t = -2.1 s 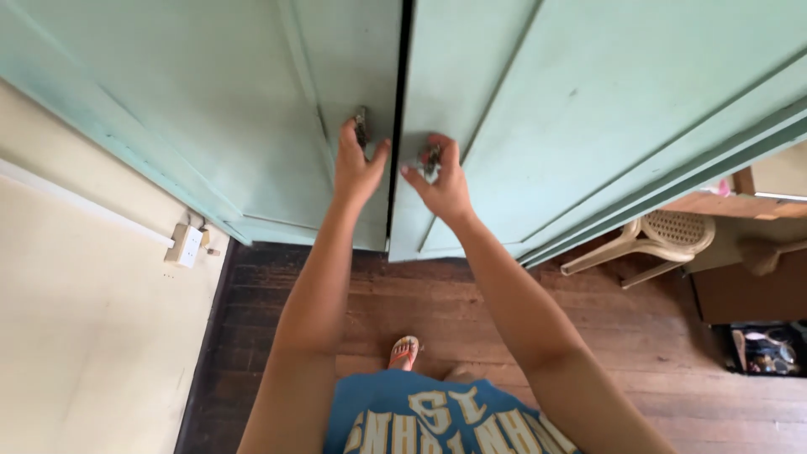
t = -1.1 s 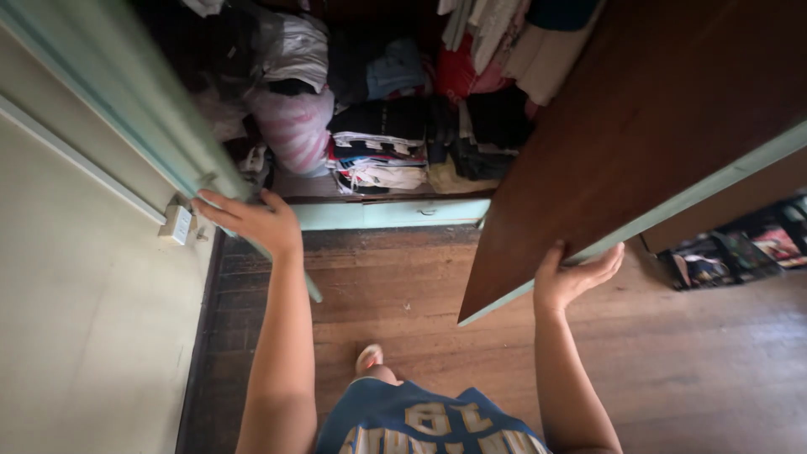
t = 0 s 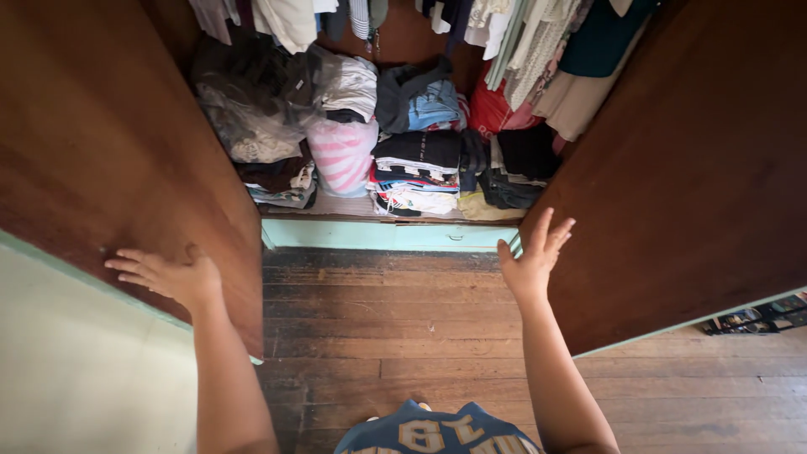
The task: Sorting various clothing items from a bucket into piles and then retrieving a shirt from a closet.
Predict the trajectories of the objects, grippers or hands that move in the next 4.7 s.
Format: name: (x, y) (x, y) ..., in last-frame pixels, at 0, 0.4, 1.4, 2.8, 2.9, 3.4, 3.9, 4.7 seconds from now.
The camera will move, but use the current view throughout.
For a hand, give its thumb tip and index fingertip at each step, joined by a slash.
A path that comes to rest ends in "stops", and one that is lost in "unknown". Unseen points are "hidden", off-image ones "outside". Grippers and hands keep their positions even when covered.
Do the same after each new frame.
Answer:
left mint-green closet door: (120, 170) (126, 20) stops
cream-white button-up shirt: (288, 23) (288, 23) (288, 23) (288, 23) (288, 23) (288, 23) outside outside
left hand: (190, 247)/(113, 252) (274, 228)/(212, 212) (394, 103)/(393, 89) (410, 17)/(410, 5) outside outside outside outside
right hand: (499, 243)/(550, 207) (470, 235)/(513, 195) (479, 120)/(481, 110) (420, 31)/(416, 19) (417, 13)/outside outside outside outside

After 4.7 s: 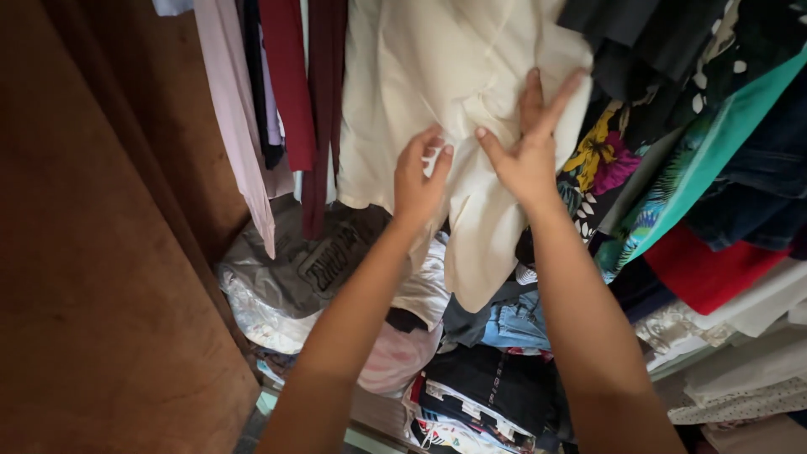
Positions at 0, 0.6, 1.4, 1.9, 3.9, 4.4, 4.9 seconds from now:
cream-white button-up shirt: (460, 113) (443, 143) (407, 172) (277, 189) (282, 450) outside outside
left hand: (450, 150)/(439, 130) (468, 131)/(431, 79) (385, 108)/(364, 89) (233, 184)/(241, 174) unknown
right hand: (481, 132)/(570, 79) (477, 160)/(488, 138) (408, 228)/(403, 197) (397, 235)/(389, 192) (442, 321)/(442, 311) unknown

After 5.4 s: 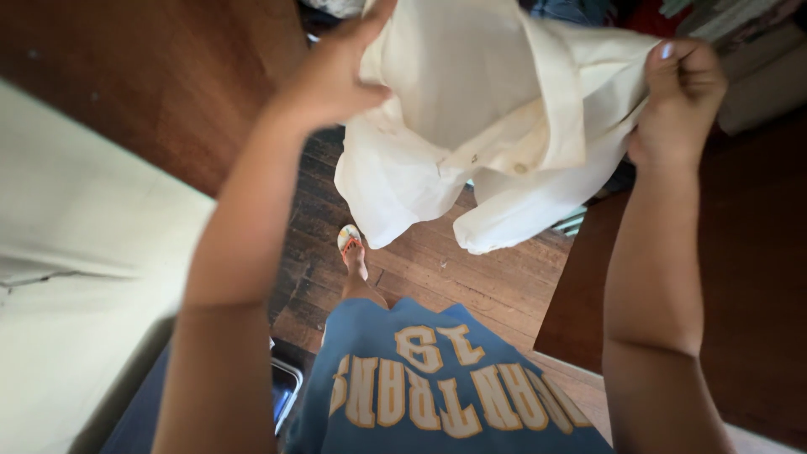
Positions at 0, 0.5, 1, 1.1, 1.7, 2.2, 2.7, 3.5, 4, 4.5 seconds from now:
cream-white button-up shirt: (479, 132) (447, 176) (335, 214) (314, 218) (177, 364) (120, 440) (97, 402) (168, 384) stops
left hand: (375, 98)/(396, 2) (286, 236)/(280, 200) (144, 378)/(129, 371) (117, 418)/(95, 414) outside outside outside outside outside outside
right hand: (664, 43)/(657, 57) (537, 80)/(540, 85) (326, 155)/(325, 147) (282, 180)/(280, 171) outside (115, 313)/(116, 312) (181, 349)/(179, 345) (24, 451)/(27, 410) outside outside

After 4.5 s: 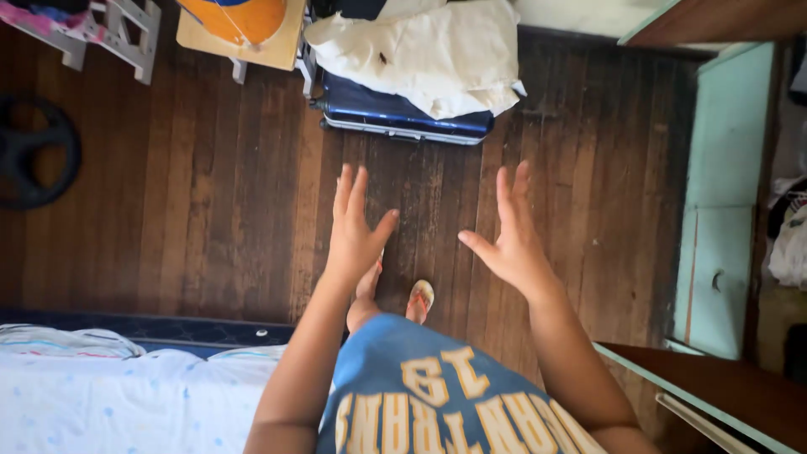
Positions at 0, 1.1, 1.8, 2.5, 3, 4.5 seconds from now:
left hand: (394, 215)/(358, 168) (407, 276)/(348, 227) (408, 271)/(354, 221) (390, 254)/(352, 209) (366, 262)/(350, 242) (524, 174)/(488, 126)
right hand: (460, 239)/(508, 168) (474, 321)/(538, 251) (475, 322)/(545, 251) (468, 296)/(535, 233) (446, 284)/(494, 230) (593, 212)/(675, 174)

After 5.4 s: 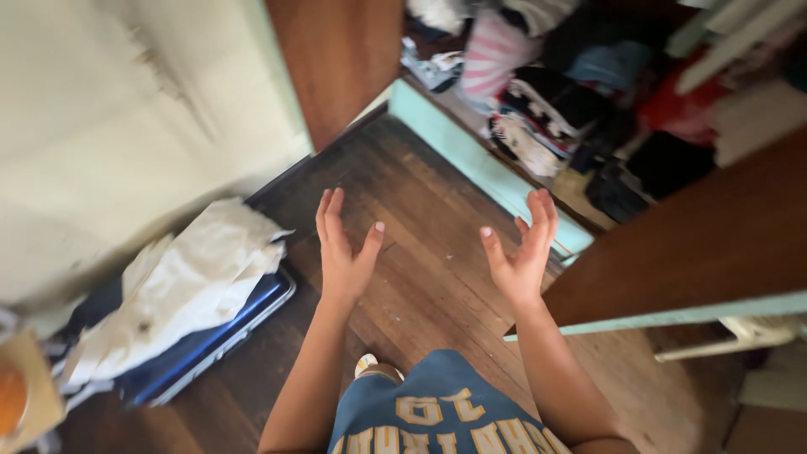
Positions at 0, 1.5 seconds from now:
left hand: (380, 226)/(338, 191) (492, 201)/(480, 158)
right hand: (486, 229)/(530, 195) (557, 267)/(631, 268)

